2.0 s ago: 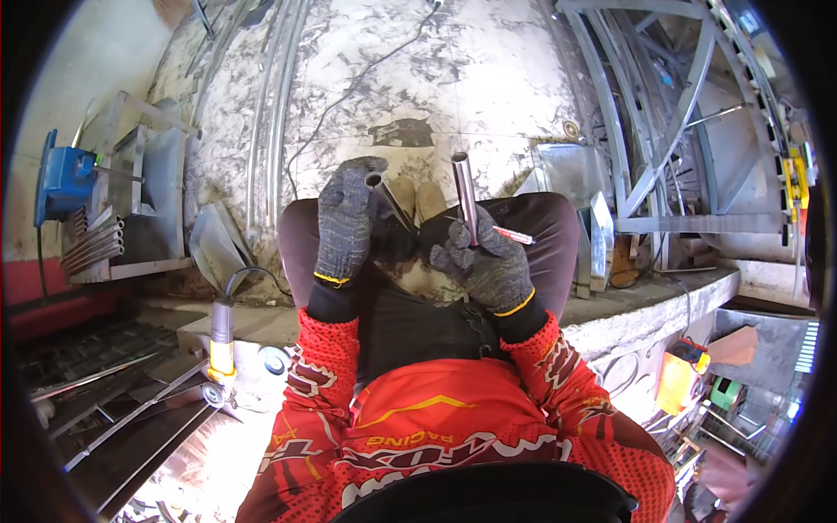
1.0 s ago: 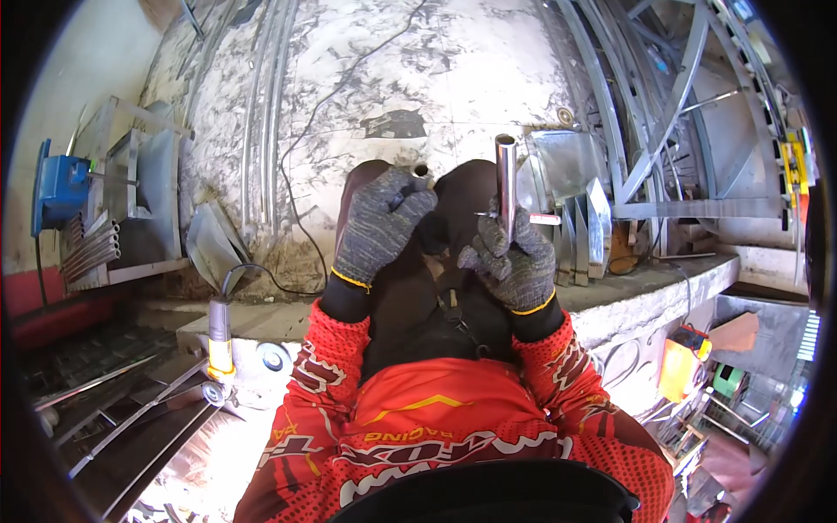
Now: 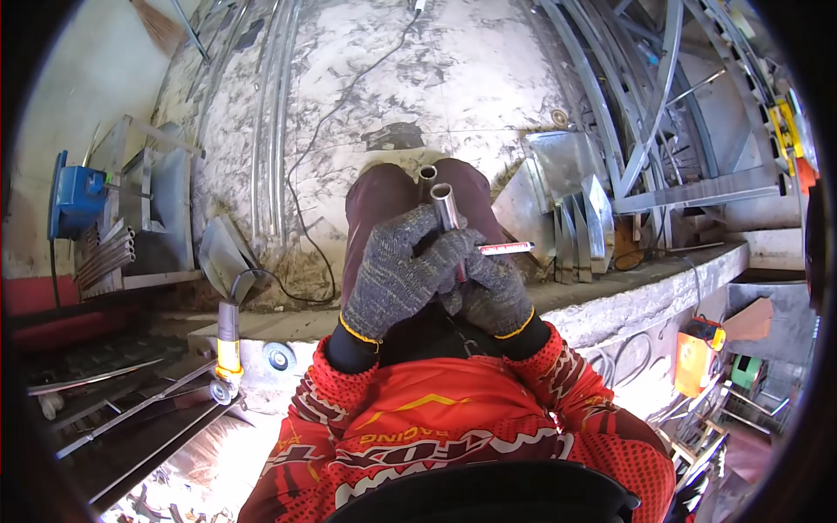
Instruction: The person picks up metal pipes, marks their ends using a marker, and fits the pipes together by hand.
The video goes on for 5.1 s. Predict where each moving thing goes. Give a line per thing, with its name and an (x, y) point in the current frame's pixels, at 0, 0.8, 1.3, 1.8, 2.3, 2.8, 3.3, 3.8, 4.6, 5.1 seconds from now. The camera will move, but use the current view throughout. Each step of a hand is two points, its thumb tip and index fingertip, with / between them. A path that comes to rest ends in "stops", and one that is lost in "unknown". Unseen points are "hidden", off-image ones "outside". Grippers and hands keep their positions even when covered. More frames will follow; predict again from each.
short steel pipe: (450, 229) (458, 230) (459, 227) (462, 230) (463, 231) (461, 232) (464, 235) stops
white marker with red label: (497, 248) (516, 228) (517, 253) (503, 268) (497, 284) stops
left hand: (458, 238)/(457, 222) (470, 234)/(468, 229) (474, 241)/(471, 232) (466, 249)/(466, 235) (461, 251)/(466, 235) (465, 252)/(468, 234) stops
right hand: (484, 258)/(450, 252) (483, 210)/(476, 200) (495, 231)/(497, 222) (468, 256)/(470, 224) (469, 279)/(467, 241) (470, 273)/(466, 234) (470, 277)/(466, 240) (464, 281)/(461, 247) (465, 280)/(470, 245) (466, 274)/(466, 246)

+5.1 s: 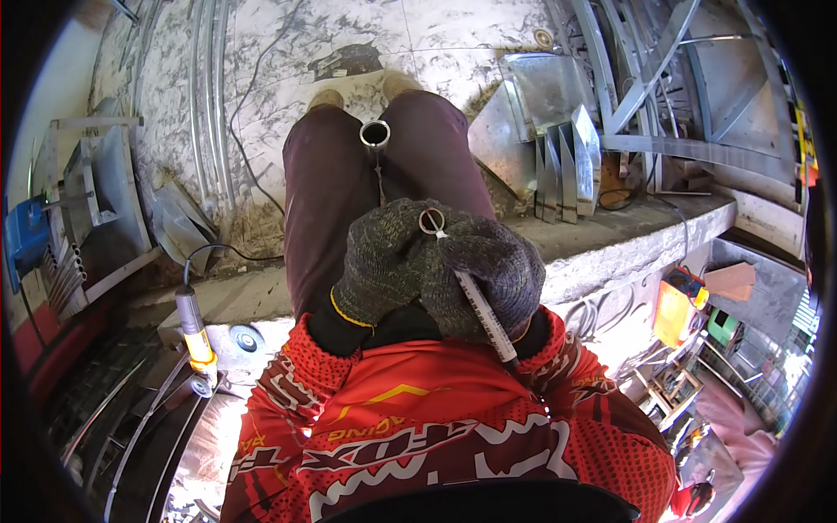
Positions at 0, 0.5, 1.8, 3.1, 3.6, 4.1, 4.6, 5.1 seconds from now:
short steel pipe: (432, 221) (427, 221) (427, 207) (430, 207) (431, 208) (430, 208) (430, 210) (409, 226)
white marker with red label: (476, 298) (539, 256) (510, 277) (478, 276) (475, 286) (472, 288) (492, 274) (427, 138)
right hand: (438, 283)/(437, 246) (481, 225)/(478, 203) (481, 251)/(487, 230) (440, 281)/(437, 233) (438, 276)/(434, 226) (437, 274)/(429, 231) (452, 266)/(446, 227) (387, 171)/(377, 123)

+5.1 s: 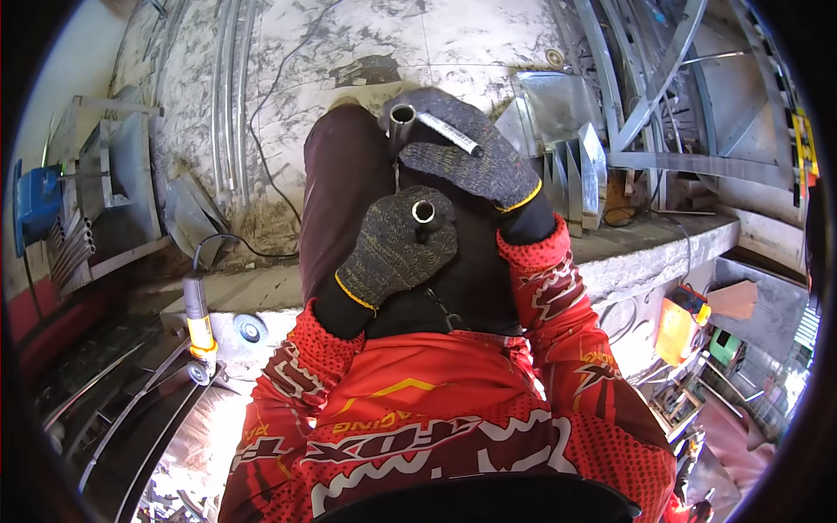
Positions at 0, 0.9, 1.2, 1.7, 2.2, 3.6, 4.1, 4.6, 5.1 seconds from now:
long steel pipe: (398, 140) (412, 276) (390, 290) (376, 324) stops
short steel pipe: (424, 213) (344, 224) (356, 214) (394, 219) (404, 215) (408, 224) stops
white marker with red label: (445, 129) (435, 296) (426, 290) (469, 231) (458, 224) (488, 299) stops
left hand: (449, 236)/(446, 217) (373, 232)/(368, 216) (378, 233)/(369, 213) (409, 257)/(417, 234) (431, 253)/(440, 189) (437, 262)/(433, 227) stops
right hand: (408, 157)/(402, 114) (423, 303)/(401, 289) (411, 292)/(390, 276) (416, 241)/(409, 195) (404, 237)/(397, 201) (423, 277)/(424, 262) (421, 282)/(421, 262) (425, 285)/(422, 260) (421, 280)/(416, 263)

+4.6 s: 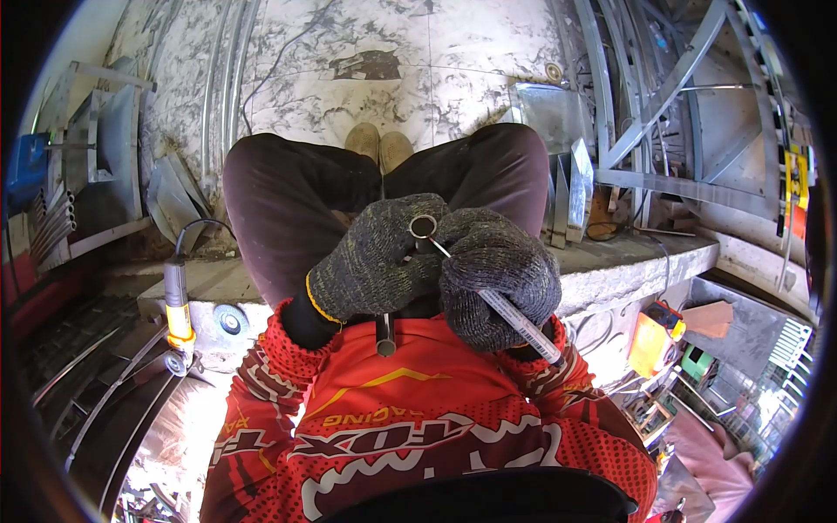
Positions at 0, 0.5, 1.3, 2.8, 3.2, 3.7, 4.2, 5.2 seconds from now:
short steel pipe: (422, 229) (421, 229) (421, 231) (419, 239) (415, 237) (407, 203) (510, 182) (504, 198)
white marker with red label: (501, 306) (500, 308) (498, 307) (536, 265) (536, 238) (474, 211) (523, 188) (491, 193)
left hand: (442, 265)/(454, 234) (445, 268)/(452, 232) (448, 267)/(450, 227) (443, 255)/(453, 213) (442, 245)/(442, 233) (430, 206)/(429, 198) (390, 193)/(392, 148) (421, 235)/(440, 166)
right hand: (436, 288)/(439, 263) (432, 283)/(431, 266) (433, 284)/(430, 268) (467, 244)/(474, 225) (479, 215)/(487, 191) (438, 207)/(443, 169) (484, 199)/(474, 168) (463, 232)/(437, 208)

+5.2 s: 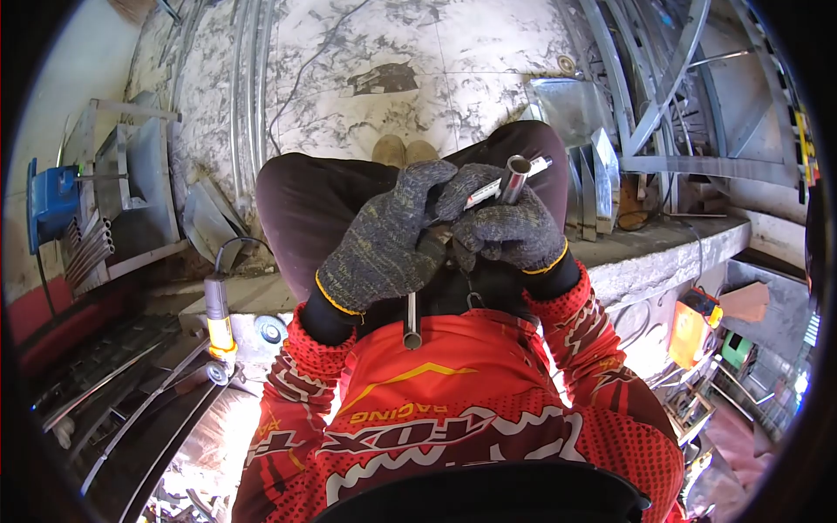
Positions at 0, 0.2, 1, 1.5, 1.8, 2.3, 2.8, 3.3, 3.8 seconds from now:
long steel pipe: (412, 307) (412, 307) (412, 307) (412, 307) (412, 307) (412, 307) (385, 247) (404, 133) hidden
short steel pipe: (510, 191) (499, 193) (506, 168) (415, 172) (340, 212) (431, 182) (389, 216) (440, 131) (680, 95)
white marker with red label: (497, 187) (482, 190) (441, 192) (364, 211) (321, 237) (293, 327) hidden hidden hidden
left hand: (439, 233)/(448, 167) (436, 240)/(463, 175) (408, 233)/(408, 201) (337, 264)/(327, 237) (320, 280)/(312, 260) (298, 339)/(293, 336) (288, 307)/(278, 296) (422, 149)/(412, 122) unknown
right hand: (473, 226)/(449, 206) (461, 222)/(444, 207) (460, 209)/(439, 180) (386, 234)/(362, 216) (323, 251)/(319, 232) (409, 221)/(401, 222) (387, 251)/(366, 240) (418, 163)/(409, 135) (680, 121)/(687, 80)

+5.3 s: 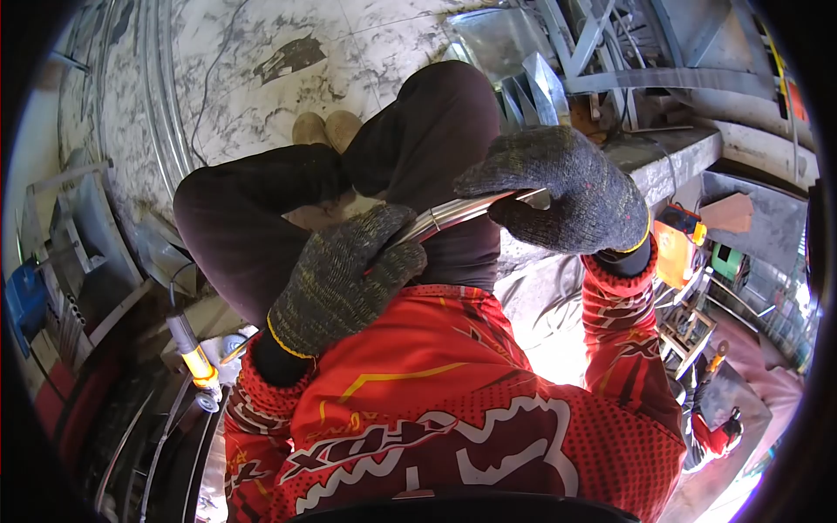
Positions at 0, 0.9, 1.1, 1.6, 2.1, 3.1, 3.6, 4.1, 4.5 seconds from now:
short steel pipe: (481, 205) (477, 215) (476, 214) (476, 216) (475, 216) (471, 209) (474, 206) (474, 205) (462, 205)
left hand: (412, 267)/(403, 225) (430, 254)/(412, 214) (430, 254)/(412, 214) (426, 255)/(408, 216) (428, 254)/(408, 217) (425, 243)/(406, 211) (413, 233)/(415, 205) (417, 236)/(415, 206) (410, 232)/(405, 202)
right hand: (501, 207)/(476, 185) (497, 219)/(463, 199) (498, 219)/(465, 198) (492, 222)/(462, 199) (492, 224)/(462, 202) (483, 214)/(459, 195) (485, 213)/(458, 190) (485, 215)/(463, 196) (473, 214)/(453, 200)

